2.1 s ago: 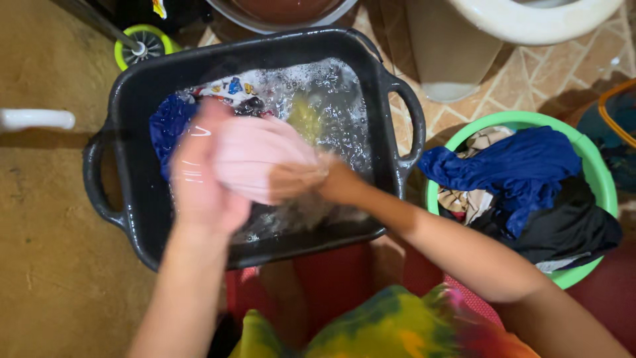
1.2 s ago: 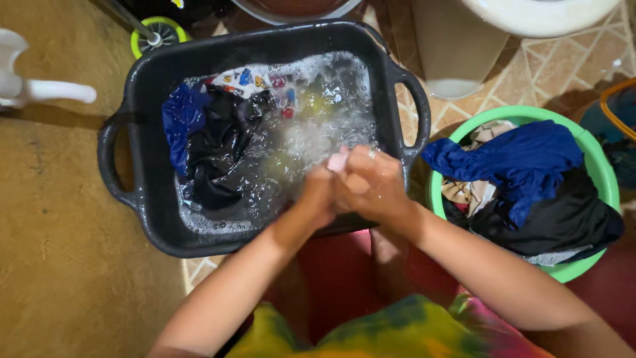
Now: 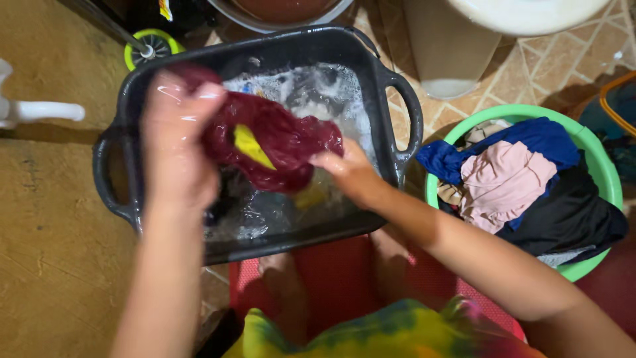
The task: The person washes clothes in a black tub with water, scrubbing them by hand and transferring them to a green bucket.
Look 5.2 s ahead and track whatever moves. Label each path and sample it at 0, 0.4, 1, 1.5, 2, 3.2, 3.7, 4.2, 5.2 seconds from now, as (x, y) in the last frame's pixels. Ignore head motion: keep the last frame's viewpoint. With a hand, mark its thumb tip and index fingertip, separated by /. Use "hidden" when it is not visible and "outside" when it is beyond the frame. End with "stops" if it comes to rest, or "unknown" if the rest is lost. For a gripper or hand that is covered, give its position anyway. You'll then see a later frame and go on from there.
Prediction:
maroon garment: (268, 137) (296, 153) (301, 151) (276, 139) hidden hidden hidden hidden hidden
teal garment: hidden (257, 206) (257, 206) hidden hidden (308, 179) (269, 151) (185, 28) hidden
black garment: (227, 194) (227, 194) (227, 194) (227, 194) (227, 194) (227, 194) (227, 194) (229, 133) (291, 163)
left hand: (218, 89)/(211, 92) (268, 132)/(271, 144) (281, 135)/(286, 135) (267, 125)/(279, 124) (294, 199)/(272, 181) (299, 175)/(300, 176) (264, 120)/(288, 137) (265, 148)/(220, 131) (251, 165)/(220, 134)
right hand: (312, 163)/(302, 146) (320, 134)/(334, 135) (312, 180)/(302, 142) (263, 166)/(263, 117) (290, 35)/(282, 6) (321, 189)/(313, 170) (277, 190)/(271, 153) (282, 27)/(285, 9) (345, 172)/(338, 120)

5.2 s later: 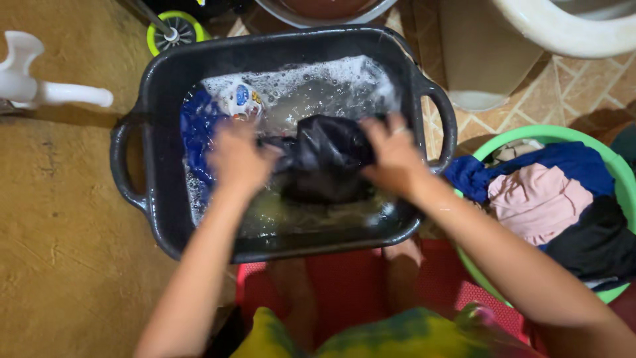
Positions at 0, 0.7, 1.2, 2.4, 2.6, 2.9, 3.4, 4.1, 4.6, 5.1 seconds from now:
black garment: (323, 157) (340, 143) (390, 182) (561, 225) (585, 231) (606, 228) stops
yellow garment: (318, 217) (318, 217) (318, 217) (316, 171) (335, 188) (384, 190) (319, 165) (305, 136) (349, 172) (332, 173)
left hand: (272, 154)/(244, 118) (328, 172)/(316, 121) (350, 167)/(368, 159) (316, 205)/(312, 183) (339, 182)/(334, 172) (368, 166)/(372, 150) (306, 175)/(302, 162) (251, 80)/(273, 83) (359, 145)/(352, 135) (342, 165)/(349, 167)
right hand: (369, 170)/(368, 116) (348, 143)/(347, 121) (403, 116)/(368, 126) unknown

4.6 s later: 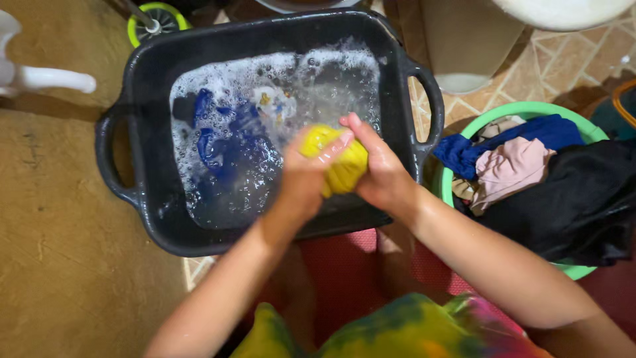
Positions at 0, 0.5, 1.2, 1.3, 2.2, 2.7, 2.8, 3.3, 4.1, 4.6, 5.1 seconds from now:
yellow garment: (335, 159) (320, 163) (516, 124) (512, 123) (518, 117) stops
white cartoon-print garment: (272, 104) (272, 104) (272, 104) (279, 112) (314, 148) (327, 187) (333, 191) (330, 123) (322, 169) (471, 173) (468, 175)
off-white garment: (333, 99) (333, 99) (333, 99) (333, 99) (333, 99) (333, 99) (333, 99) (333, 99) (333, 99) (333, 99) (341, 197)
left hand: (346, 137)/(338, 127) (332, 160)/(339, 161) (310, 183)/(308, 161) (308, 193)/(307, 177) (298, 133)/(313, 139) (298, 182)/(298, 168) (295, 183)/(289, 175) (306, 152)/(308, 116) (335, 167)/(343, 171) (343, 170)/(340, 137) (354, 195)/(346, 185)
right hand: (355, 127)/(345, 130) (312, 198)/(318, 197) (459, 150)/(486, 115) (457, 142)/(482, 109) (279, 178)/(289, 180) (337, 185)/(340, 174) (338, 175)/(338, 163) (374, 110)/(366, 109) (316, 209)/(324, 204) (478, 144)/(517, 108) (472, 145)/(505, 111)

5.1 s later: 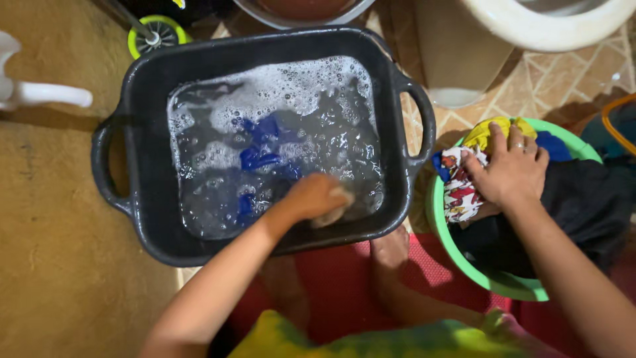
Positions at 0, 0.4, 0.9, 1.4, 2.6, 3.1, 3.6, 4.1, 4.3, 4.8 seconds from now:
white cartoon-print garment: (461, 184) (478, 175) stops
off-white garment: (335, 204) (369, 156) (341, 178) (346, 157) (530, 151) stops
royal blue garment: (264, 151) (264, 151) (264, 151) (264, 151) (286, 180) (286, 131) (311, 167) (335, 62) (332, 127) (317, 137)
left hand: (349, 201)/(341, 190) (353, 173)/(356, 146) (328, 178)/(333, 172) (324, 137)/(331, 126) (297, 169)/(299, 157) (209, 126)/(214, 112) (321, 195)/(313, 169) (340, 162)/(310, 66) (314, 149)/(311, 137) (265, 96)/(281, 108)
right hand: (466, 154)/(498, 122) (382, 173)/(387, 115) (342, 196)/(343, 147) (319, 187)/(341, 133) (431, 162)/(473, 101) (358, 131)/(362, 109) (336, 171)/(338, 169) (359, 88)/(343, 66) (332, 116)/(327, 90) (323, 165)/(329, 124)

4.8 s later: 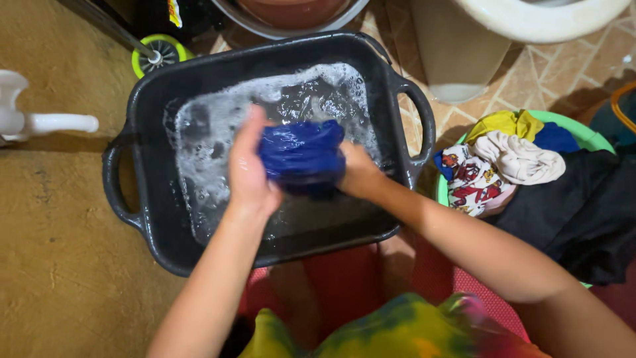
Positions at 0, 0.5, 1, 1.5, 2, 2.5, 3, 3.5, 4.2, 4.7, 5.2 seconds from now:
royal blue garment: (302, 155) (304, 154) (335, 198) (539, 177) stops
pink polka-dot garment: hidden hidden hidden hidden outside outside outside (263, 203) (198, 190) (179, 141) (195, 139)
dark grey garment: hidden hidden hidden hidden hidden outside (466, 59) (327, 116) (271, 165) (253, 139) (323, 147)
left hand: (252, 116)/(269, 126) (301, 137)/(296, 133) (332, 162)/(348, 170) (326, 166)/(329, 166) (309, 161)/(311, 157) (483, 24)/outside (386, 102)/(373, 77) (252, 188)/(229, 152) (273, 186)/(256, 171) (273, 179)/(262, 166) (270, 195)/(262, 184)
right hand: (316, 177)/(319, 136) (343, 170)/(328, 138) (324, 205)/(332, 192) (625, 78)/outside outside outside (587, 206)/(627, 153) outside outside (282, 164)/(273, 126) (331, 176)/(323, 168)

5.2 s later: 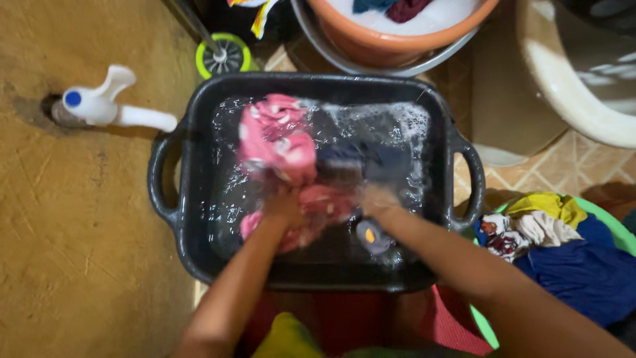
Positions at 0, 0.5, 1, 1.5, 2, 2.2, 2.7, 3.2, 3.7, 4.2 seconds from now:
pink polka-dot garment: (283, 164) (309, 201) hidden outside outside (357, 239) (370, 235) (470, 314) (538, 334) (485, 327)
dark grey garment: (368, 179) (388, 198) (410, 172) stops
left hand: (303, 210)/(297, 196) (301, 220)/(302, 205) (272, 214)/(266, 181) (361, 185)/(350, 173) (252, 170)/(265, 138) (303, 231)/(302, 181) (304, 197)/(322, 180) (315, 170)/(319, 139) (324, 163)/(317, 160) (335, 225)/(327, 169)
right hand: (363, 205)/(356, 194) (381, 195)/(370, 181) (366, 210)/(372, 188) (347, 196)/(353, 184) (404, 205)/(394, 199) (366, 223)/(357, 187) (361, 205)/(357, 195) (342, 196)/(331, 133) (322, 223)/(352, 146) (353, 189)/(354, 136)

